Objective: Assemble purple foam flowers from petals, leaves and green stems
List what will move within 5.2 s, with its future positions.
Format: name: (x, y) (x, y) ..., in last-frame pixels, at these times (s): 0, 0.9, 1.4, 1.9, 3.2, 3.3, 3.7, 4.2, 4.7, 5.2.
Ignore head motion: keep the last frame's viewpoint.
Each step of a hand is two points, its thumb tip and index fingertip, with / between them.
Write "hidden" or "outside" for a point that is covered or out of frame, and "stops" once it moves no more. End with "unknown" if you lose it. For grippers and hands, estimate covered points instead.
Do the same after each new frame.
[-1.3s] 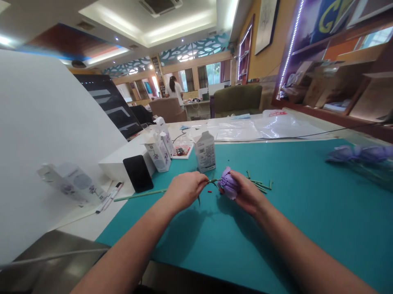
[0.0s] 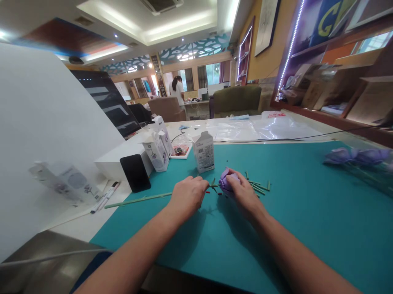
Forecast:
purple rose on a long green stem: (225, 182) (225, 181) (231, 144) (228, 107) (209, 109) (204, 109) (174, 107) (159, 107) (180, 110) (192, 108)
pale purple flower bud: hidden (187, 179) hidden hidden hidden hidden (186, 184) (192, 181) (207, 185) (222, 153)
left hand: (204, 188)/(206, 192) (206, 189)/(205, 194) (210, 162)/(214, 166) (226, 135)/(229, 137) (208, 165)/(209, 163) (202, 165)/(205, 163) (172, 166)/(176, 164) (165, 167)/(171, 165) (181, 172)/(186, 169) (199, 171)/(200, 168)
right hand: (226, 175)/(225, 170) (225, 175)/(224, 170) (260, 145)/(249, 148) (211, 185)/(211, 185) (200, 179)/(202, 183) (197, 180)/(199, 185) (186, 192)/(181, 191) (189, 197)/(188, 192) (219, 191)/(215, 191) (212, 172)/(216, 170)

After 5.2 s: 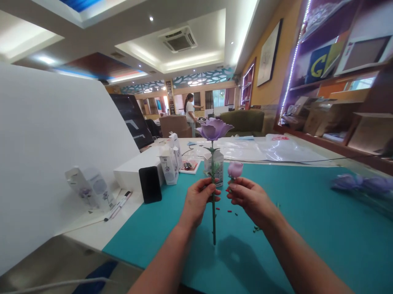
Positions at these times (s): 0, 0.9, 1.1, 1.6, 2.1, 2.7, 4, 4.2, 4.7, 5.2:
purple rose on a long green stem: (213, 131) (231, 133) (233, 134) (242, 136) (244, 132) (221, 138) (230, 149) (237, 152) (280, 161) (331, 179)
pale purple flower bud: (235, 170) (241, 168) (241, 168) (243, 166) (247, 162) (250, 162) (276, 163) (286, 164) (340, 175) outside
left hand: (217, 184)/(217, 181) (224, 186)/(227, 183) (224, 187)/(227, 186) (226, 187)/(232, 185) (232, 184)/(236, 183) (239, 184)/(243, 189) (257, 185)/(259, 187) (266, 187)/(269, 190) (270, 195)/(271, 189) (255, 203)/(256, 206)
right hand: (229, 185)/(231, 185) (230, 177)/(231, 180) (230, 177)/(231, 180) (231, 176)/(233, 180) (236, 176)/(233, 177) (244, 176)/(236, 177) (268, 178)/(264, 186) (278, 180)/(273, 186) (331, 191)/(326, 198) (391, 217)/(388, 226)

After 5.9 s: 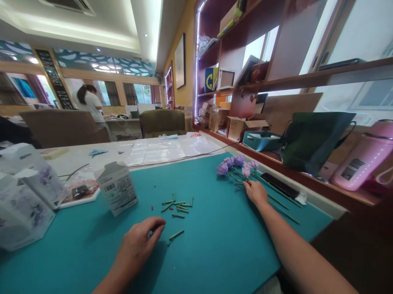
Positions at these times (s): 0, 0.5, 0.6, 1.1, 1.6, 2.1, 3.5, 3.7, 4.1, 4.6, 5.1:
pale purple flower bud: (246, 171) (247, 174) (246, 174) (243, 175) (236, 177) (238, 176) hidden hidden hidden (237, 178) (237, 178)
white cardboard flower kit box: (117, 189) (117, 189) (117, 189) (117, 189) (117, 189) (117, 189) (117, 189) (117, 193) (136, 184) (164, 185) (191, 191)
pile of purple petals and green leaves: hidden hidden hidden hidden hidden hidden hidden hidden (132, 192) (167, 189) (181, 193)
left hand: (162, 226)/(165, 227) (163, 227)/(166, 228) (163, 227)/(166, 228) (162, 225)/(165, 227) (162, 226)/(165, 227) (162, 226)/(165, 228) (91, 215)/(80, 200) (118, 198)/(109, 185) (129, 205)/(123, 186) (159, 206)/(159, 187) (143, 208)/(148, 200)
right hand: (244, 182)/(245, 186) (245, 183)/(246, 187) (245, 184)/(246, 187) (245, 185)/(247, 189) (244, 186)/(246, 188) (244, 184)/(248, 186) (158, 210)/(163, 206) (161, 209)/(164, 207) (161, 206)/(165, 197) (186, 186)/(179, 194) (201, 185)/(196, 178)

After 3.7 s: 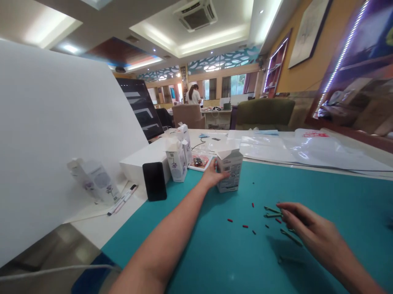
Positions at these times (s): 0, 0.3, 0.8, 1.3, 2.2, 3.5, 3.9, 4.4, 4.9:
white cardboard flower kit box: (229, 171) (255, 172) (293, 188) (321, 213) (345, 212) (301, 207) (296, 203) (297, 202) (296, 196)
pile of purple petals and green leaves: hidden (244, 180) (283, 192) (290, 204) (309, 200) hidden hidden (261, 222) (264, 222)
bunch of short green stem pieces: (278, 216) (278, 216) (278, 216) (278, 216) (276, 211) (291, 239) stops
left hand: (229, 176)/(222, 162) (245, 189)/(241, 169) (291, 212)/(286, 188) (252, 198)/(254, 191) outside/(347, 242) (279, 246)/(257, 199) (282, 249)/(257, 200) (281, 247)/(258, 199) (280, 249)/(255, 199)
right hand: (280, 213)/(276, 210) (278, 209)/(277, 199) (328, 205)/(306, 208) (353, 216)/(335, 199) (384, 219)/(368, 211) (338, 206)/(330, 194) (333, 197)/(326, 185) (333, 191)/(325, 179) (329, 178)/(319, 170)

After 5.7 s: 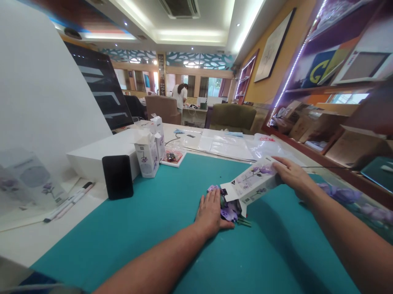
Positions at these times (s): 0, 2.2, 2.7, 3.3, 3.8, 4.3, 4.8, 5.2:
white cardboard flower kit box: (252, 182) hidden hidden (226, 149) (192, 143) stops

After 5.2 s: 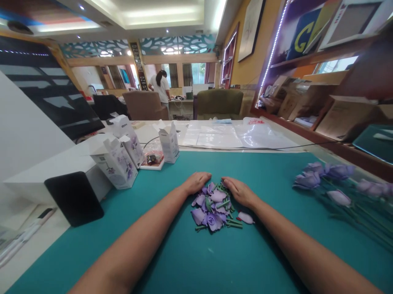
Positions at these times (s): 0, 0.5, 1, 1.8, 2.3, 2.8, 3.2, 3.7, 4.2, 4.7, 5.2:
short green stem segment: (200, 228) (200, 228) (203, 222) (208, 213) (210, 213) (212, 216) (214, 216) (217, 220) stops
left hand: (211, 175)/(215, 180) (203, 182)/(207, 181) (219, 245)/(220, 201) (211, 217)/(214, 212) (212, 211)/(211, 215) (215, 216)/(216, 218) (215, 221)/(219, 221) (217, 226)/(224, 227) (218, 228)/(223, 231) (217, 229)/(221, 237) (218, 228)/(220, 239)
right hand: (225, 181)/(219, 180) (253, 201)/(248, 201) (241, 216)/(240, 215) (235, 218)/(235, 219) (242, 198)/(239, 201) (252, 209)/(248, 211) (251, 208)/(250, 212) (221, 219)/(221, 220) (219, 219)/(219, 224) stops

